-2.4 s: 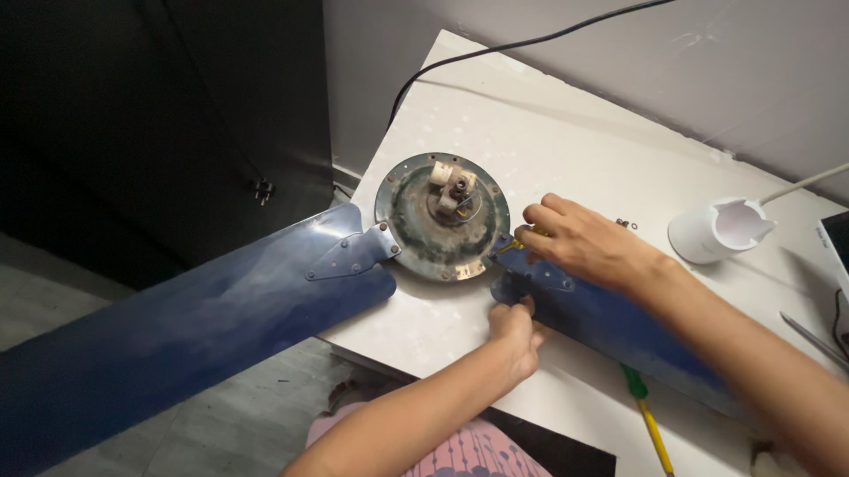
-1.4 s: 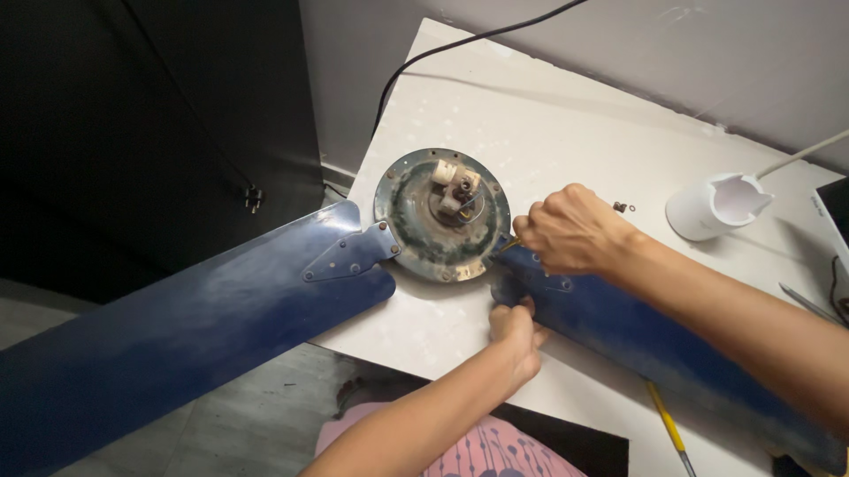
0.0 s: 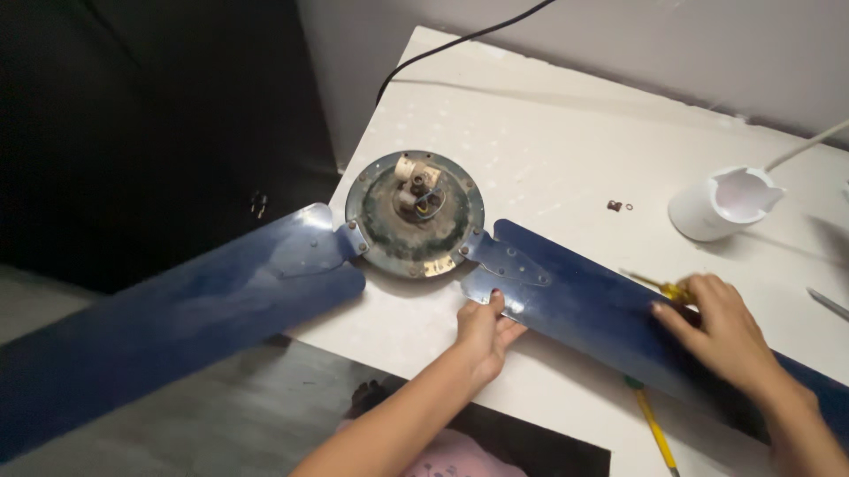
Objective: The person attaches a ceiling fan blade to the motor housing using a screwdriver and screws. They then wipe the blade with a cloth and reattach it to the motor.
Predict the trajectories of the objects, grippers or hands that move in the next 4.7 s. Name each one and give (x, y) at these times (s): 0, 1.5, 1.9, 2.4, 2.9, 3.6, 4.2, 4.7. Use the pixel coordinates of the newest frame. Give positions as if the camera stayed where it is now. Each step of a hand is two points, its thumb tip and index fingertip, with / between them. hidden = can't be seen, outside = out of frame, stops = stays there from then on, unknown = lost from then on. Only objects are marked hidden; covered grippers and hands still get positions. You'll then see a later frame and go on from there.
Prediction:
ceiling fan motor with two blue blades: (415, 216) (422, 228) (416, 231) (415, 254) (406, 233) stops
small yellow screwdriver: (667, 289) (698, 339) (707, 352) (730, 316) (637, 200) (580, 161) (445, 157) (444, 161)
left hand: (498, 291)/(507, 290) (229, 319)/(230, 280) (201, 328)/(209, 291) (236, 323)/(237, 302) (340, 238)/(335, 195) (357, 153)/(364, 147) (391, 153)/(399, 156) (392, 152)/(401, 155)
right hand: (655, 308)/(680, 294) (679, 366)/(721, 360) (697, 372)/(734, 370) (721, 330)/(748, 337) (629, 214)/(628, 205) (553, 169)/(552, 169) (431, 170)/(431, 168) (433, 172)/(430, 164)

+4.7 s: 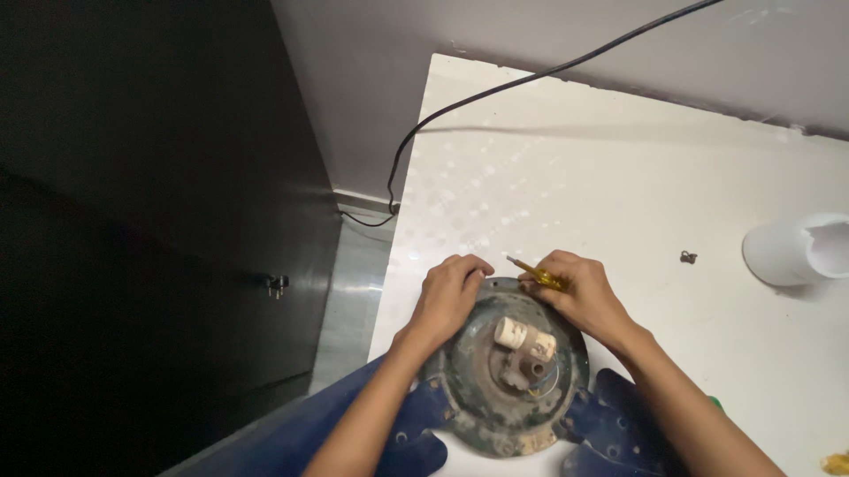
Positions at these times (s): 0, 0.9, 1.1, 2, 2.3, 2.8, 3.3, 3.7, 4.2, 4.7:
small yellow screwdriver: (541, 276) (746, 276) (719, 265) (684, 249) (653, 239) (504, 270) (495, 272) (528, 263) (537, 287) (533, 290)
left hand: (478, 272)/(487, 270) (525, 313)/(524, 295) (520, 309)/(522, 292) (502, 301)/(503, 287) (466, 288)/(469, 271) (472, 287)/(474, 273) (473, 282)/(475, 271) (485, 292)/(491, 280) (488, 302)/(503, 289) (489, 303)/(500, 292)
right hand: (530, 291)/(523, 278) (720, 287)/(715, 280) (704, 276)/(703, 265) (678, 265)/(684, 258) (649, 254)/(654, 247) (509, 286)/(501, 278) (497, 292)/(496, 281) (522, 282)/(516, 275) (535, 304)/(527, 292) (532, 305)/(524, 289)

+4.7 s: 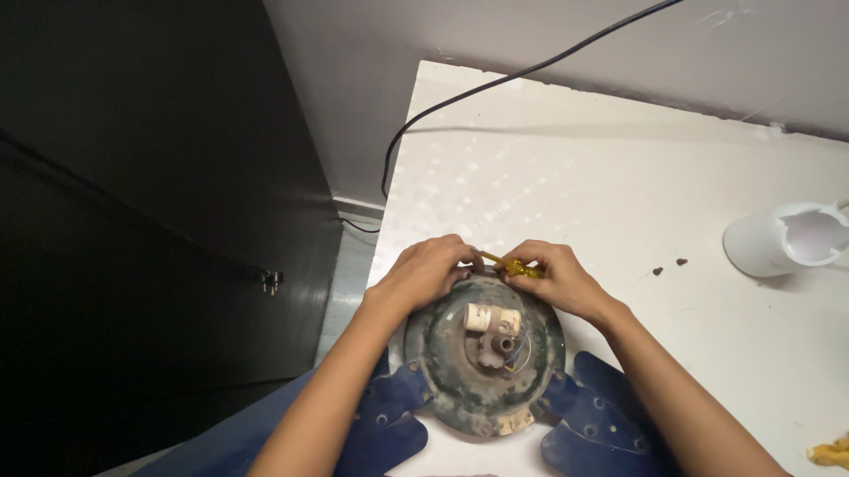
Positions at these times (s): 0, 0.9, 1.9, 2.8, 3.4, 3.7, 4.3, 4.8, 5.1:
small yellow screwdriver: (511, 265) (514, 265) (514, 265) (688, 252) outside outside outside outside outside
left hand: (467, 276)/(477, 266) (466, 275)/(475, 266) (468, 274)/(476, 265) (710, 307)/(678, 241) outside outside outside outside outside
right hand: (509, 279)/(502, 265) (507, 279)/(499, 268) (505, 279)/(500, 268) (672, 234)/(658, 232) outside outside outside outside outside

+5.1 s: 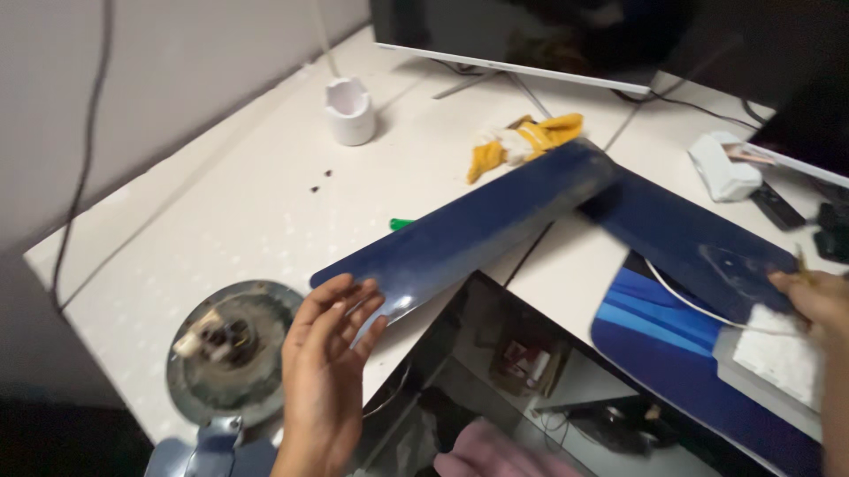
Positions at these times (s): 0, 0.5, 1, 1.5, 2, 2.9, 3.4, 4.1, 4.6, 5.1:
small yellow screwdriver: (803, 266) hidden hidden hidden hidden (636, 286) (624, 251) hidden hidden hidden
loose blue fan blade with tulip print: (690, 242) (721, 263) (776, 252) (585, 269) (410, 283) (348, 196) (371, 205) (381, 229) (315, 185) (259, 262)
yellow and white cloth: (520, 142) (520, 142) (520, 142) (520, 142) (520, 142) (520, 142) (520, 142) (431, 229) (333, 325) (290, 292)
left hand: (337, 304)/(348, 282) (349, 312)/(360, 289) (363, 297)/(374, 270) (374, 282)/(387, 261) (328, 325)/(391, 265) (309, 196)/(364, 172) (329, 166)/(363, 164) (277, 201)/(325, 176) (231, 264)/(315, 207) (175, 310)/(247, 233)
right hand: (743, 277)/(753, 284) (469, 458)/(462, 454) (453, 470)/(440, 468) (426, 457)/(410, 454) (606, 268)/(594, 269) (640, 297)/(636, 278) (629, 252)/(637, 229) (575, 157)/(587, 132) (374, 268)/(337, 273) (332, 294)/(299, 301)

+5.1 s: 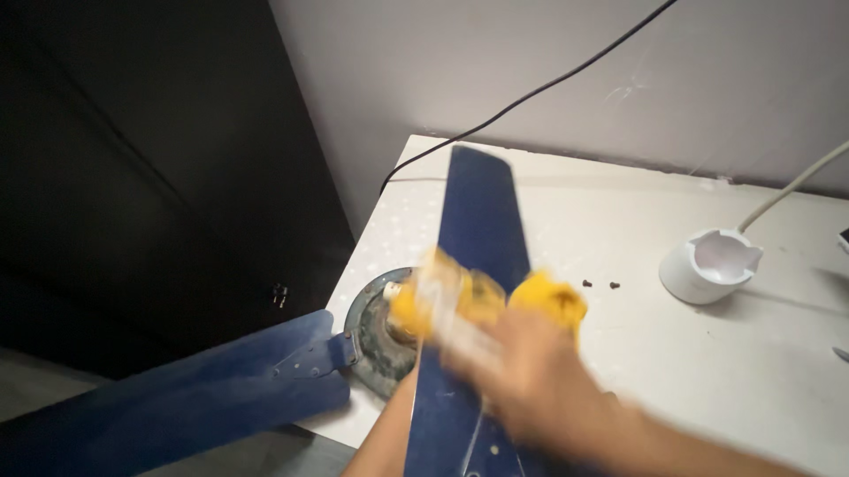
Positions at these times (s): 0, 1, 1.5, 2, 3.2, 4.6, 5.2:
loose blue fan blade with tulip print: (475, 291) (500, 348) (481, 371) (459, 369) (473, 333) (434, 270) (438, 209)
yellow and white cloth: (471, 305) (515, 268) (448, 303) (388, 303) (545, 181) (671, 237) (399, 204)
left hand: (403, 267)/(493, 262) (421, 281)/(514, 275) (382, 292)/(466, 271) (373, 314)/(456, 289) (446, 288)/(525, 281) (315, 297)/(320, 317) (275, 260)/(318, 275)
right hand: (485, 376)/(462, 352) (546, 298)/(512, 256) (501, 352)/(455, 345) (453, 324)/(415, 316) (580, 223)/(554, 181) (643, 187)/(610, 168) (408, 235)/(382, 214)

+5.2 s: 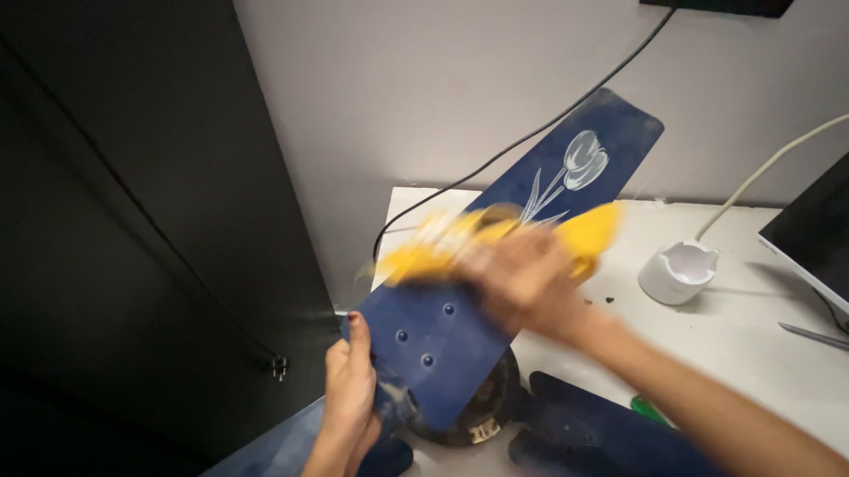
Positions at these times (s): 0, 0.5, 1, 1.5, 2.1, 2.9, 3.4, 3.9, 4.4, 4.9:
loose blue fan blade with tulip print: (511, 245) (483, 241) (498, 265) (485, 261) (509, 233) (548, 231) (524, 263) (535, 274) (535, 261) (506, 257)
yellow and white cloth: (484, 245) (413, 300) (587, 148) (546, 194) (488, 270) (479, 253) (451, 237) (430, 232) (423, 256) (615, 218)
left hand: (356, 317)/(395, 325) (356, 297)/(392, 312) (352, 308)/(394, 330) (324, 311)/(372, 332) (341, 283)/(387, 304) (413, 246)/(422, 301) (400, 263)/(425, 291) (404, 274)/(417, 316) (391, 256)/(437, 275) (339, 243)/(390, 275)
right hand: (494, 274)/(473, 257) (436, 377)/(408, 347) (574, 170)/(569, 137) (575, 263)/(558, 218) (526, 300)/(515, 290) (535, 283)/(495, 268) (454, 294)/(447, 242) (448, 283)/(419, 259) (439, 319)/(440, 264) (609, 238)/(610, 201)

